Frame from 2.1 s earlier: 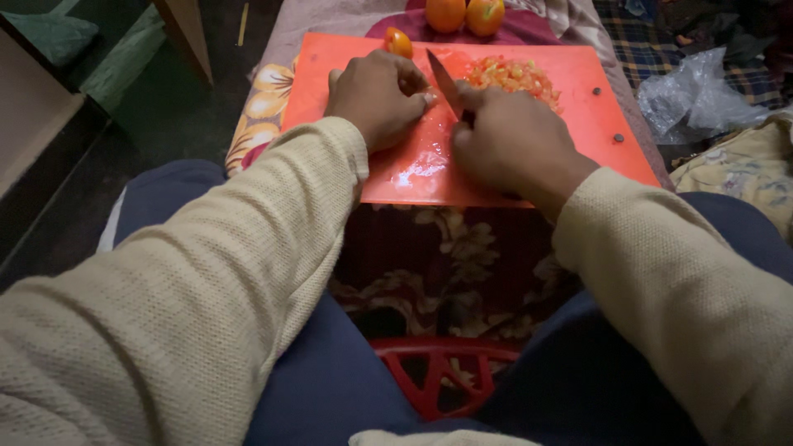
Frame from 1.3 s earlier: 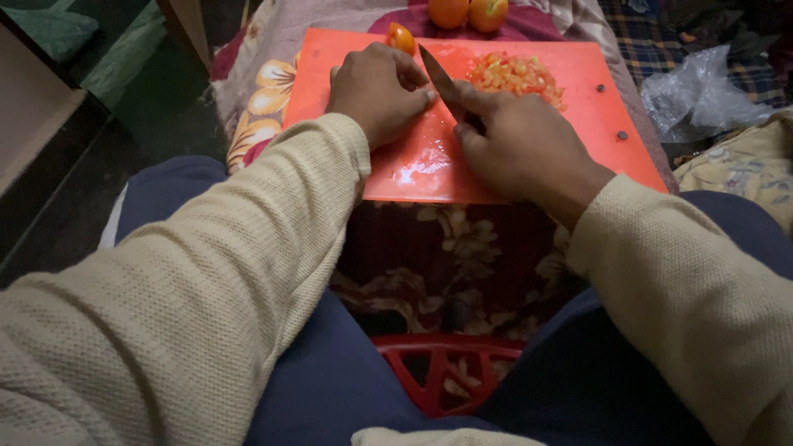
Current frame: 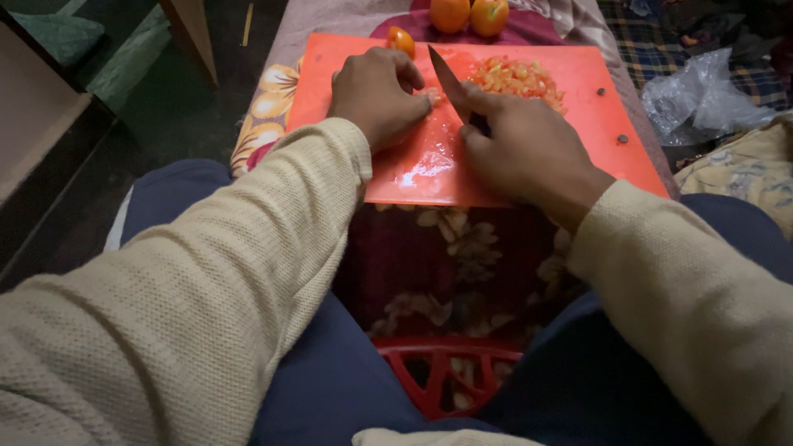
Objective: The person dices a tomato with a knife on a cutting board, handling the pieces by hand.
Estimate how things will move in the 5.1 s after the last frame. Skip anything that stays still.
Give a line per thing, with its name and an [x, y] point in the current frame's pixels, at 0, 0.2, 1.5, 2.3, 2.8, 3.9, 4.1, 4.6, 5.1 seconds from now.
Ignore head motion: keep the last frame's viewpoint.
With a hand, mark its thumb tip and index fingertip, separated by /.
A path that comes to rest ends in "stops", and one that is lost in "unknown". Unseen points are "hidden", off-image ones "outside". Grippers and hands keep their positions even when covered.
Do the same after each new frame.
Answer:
kitchen knife with black handle: [465, 111] [463, 117] [455, 116] [458, 114] [465, 113] [455, 113] [453, 111] [467, 108] [495, 98]
left hand: [429, 99]/[415, 89] [428, 99]/[414, 92] [426, 101]/[416, 97] [428, 100]/[415, 96] [428, 99]/[415, 91] [433, 99]/[420, 97] [431, 102]/[420, 98] [424, 99]/[413, 93] [434, 98]/[432, 76]
right hand: [473, 133]/[463, 91] [465, 138]/[462, 94] [463, 140]/[444, 95] [465, 139]/[454, 98] [463, 133]/[463, 83] [462, 137]/[443, 97] [459, 138]/[447, 99] [469, 128]/[462, 97] [488, 113]/[487, 89]

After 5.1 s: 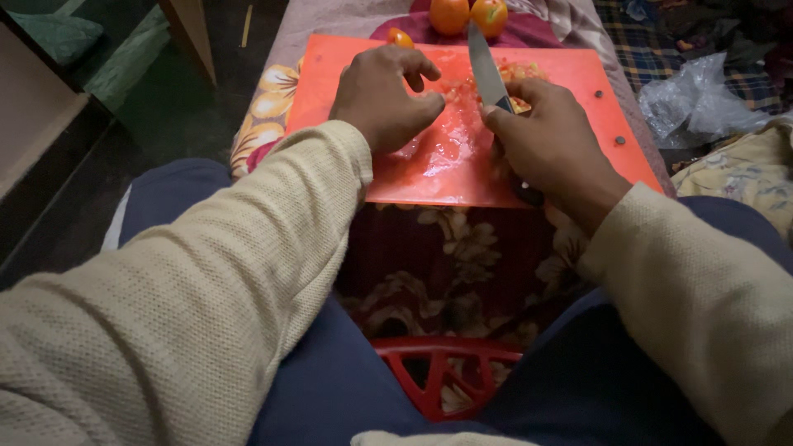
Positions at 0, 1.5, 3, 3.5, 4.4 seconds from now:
kitchen knife with black handle: [496, 99] [495, 112] [484, 116] [475, 121] [463, 124]
left hand: [435, 98]/[432, 77] [429, 97]/[421, 73] [421, 92]/[418, 73] [424, 97]/[415, 89] [424, 98]/[417, 95]
right hand: [488, 113]/[488, 90] [491, 137]/[505, 111] [489, 121]/[485, 130] [483, 132]/[483, 113] [469, 140]/[458, 108]

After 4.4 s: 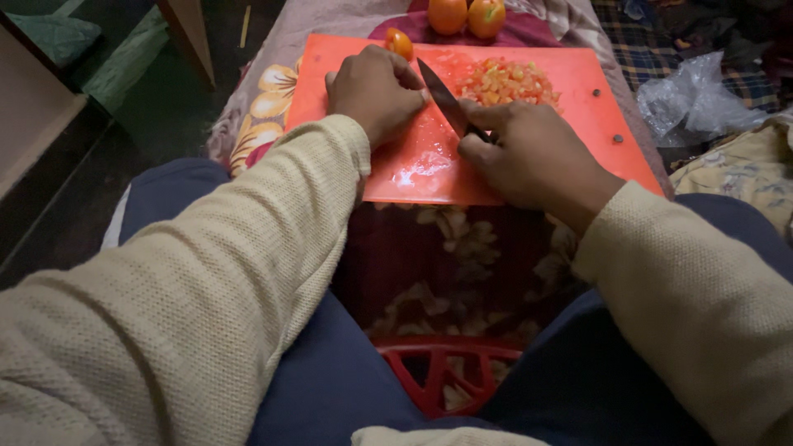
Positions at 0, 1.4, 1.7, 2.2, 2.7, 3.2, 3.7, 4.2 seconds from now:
right hand: [466, 140]/[456, 108] [467, 145]/[458, 112] [464, 144]/[453, 116] [459, 141]/[449, 110] [467, 134]/[455, 110] [461, 138]/[450, 109] [460, 139]/[453, 109] [460, 135]/[439, 102]

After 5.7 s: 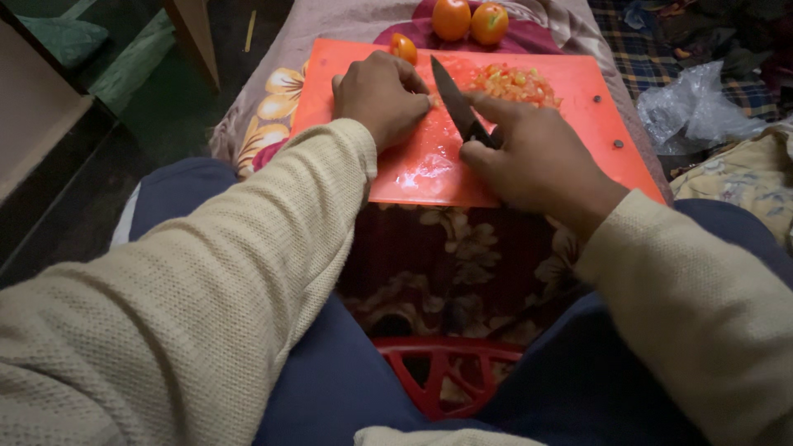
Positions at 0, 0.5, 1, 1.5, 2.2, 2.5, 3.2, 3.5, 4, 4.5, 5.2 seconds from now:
right hand: [467, 152]/[464, 92] [457, 157]/[446, 108] [458, 155]/[440, 104] [454, 159]/[446, 115] [458, 148]/[443, 102] [458, 152]/[453, 115] [460, 156]/[442, 105] [462, 167]/[451, 118] [460, 143]/[460, 98] [465, 162]/[466, 121] [473, 152]/[474, 103]

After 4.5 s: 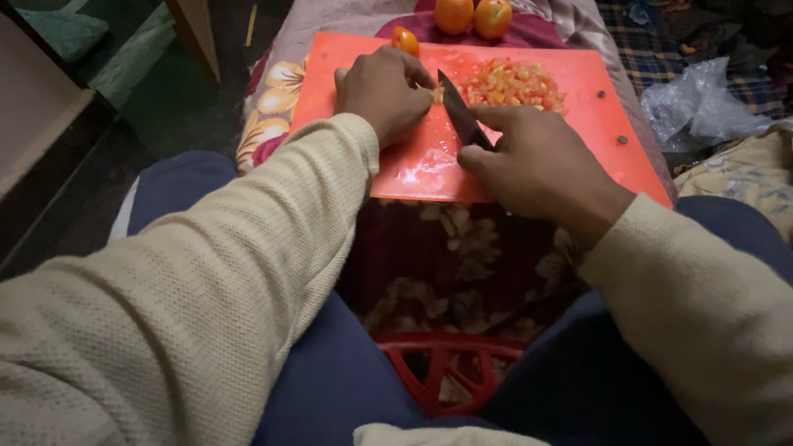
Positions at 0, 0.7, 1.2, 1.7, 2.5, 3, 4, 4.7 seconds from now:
kitchen knife with black handle: [470, 131] [477, 121] [474, 121] [466, 121] [469, 119] [493, 135] [475, 130] [497, 138]
left hand: [419, 96]/[425, 92] [431, 100]/[425, 88] [427, 96]/[425, 94] [435, 99]/[427, 100] [440, 95]/[433, 89] [439, 94]/[425, 92] [426, 94]/[426, 93] [421, 81]/[418, 81]
right hand: [469, 157]/[470, 116] [477, 147]/[478, 98] [474, 153]/[466, 112] [468, 152]/[453, 99] [473, 152]/[459, 104] [495, 163]/[483, 133] [478, 161]/[470, 112] [506, 155]/[489, 130]

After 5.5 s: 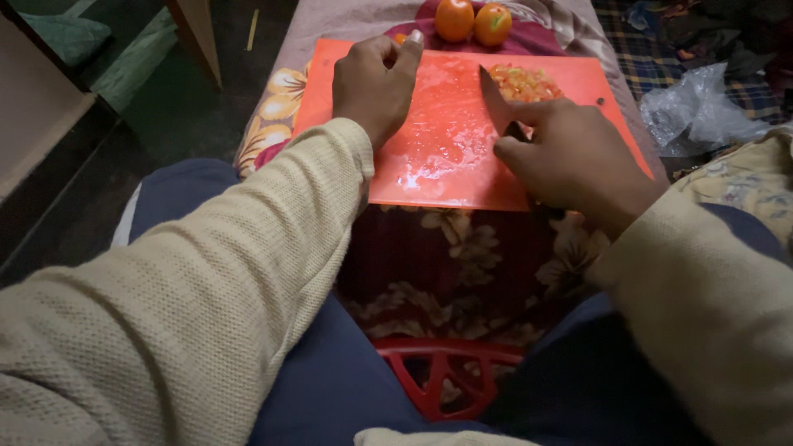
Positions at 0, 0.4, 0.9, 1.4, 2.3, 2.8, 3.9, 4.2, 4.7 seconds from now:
kitchen knife with black handle: [507, 124] [513, 119] [517, 120] [517, 116] [499, 122] [522, 119] [565, 70] [565, 60] [563, 58]
orange-red tomato half: [400, 43] [400, 43] [400, 43] [411, 56] [414, 85] [429, 104] [442, 103] stops
left hand: [417, 34]/[402, 77] [423, 38]/[405, 72] [419, 58]/[403, 61] [411, 42]/[383, 32] [426, 105]/[396, 71] [423, 121]/[426, 69] [445, 121]/[437, 86] stops
right hand: [500, 144]/[505, 126] [512, 140]/[507, 120] [514, 143]/[510, 113] [514, 137]/[511, 108] [503, 140]/[496, 134] [536, 134]/[513, 102] [594, 67]/[582, 52] [593, 55]/[588, 48] [583, 55]/[579, 44]

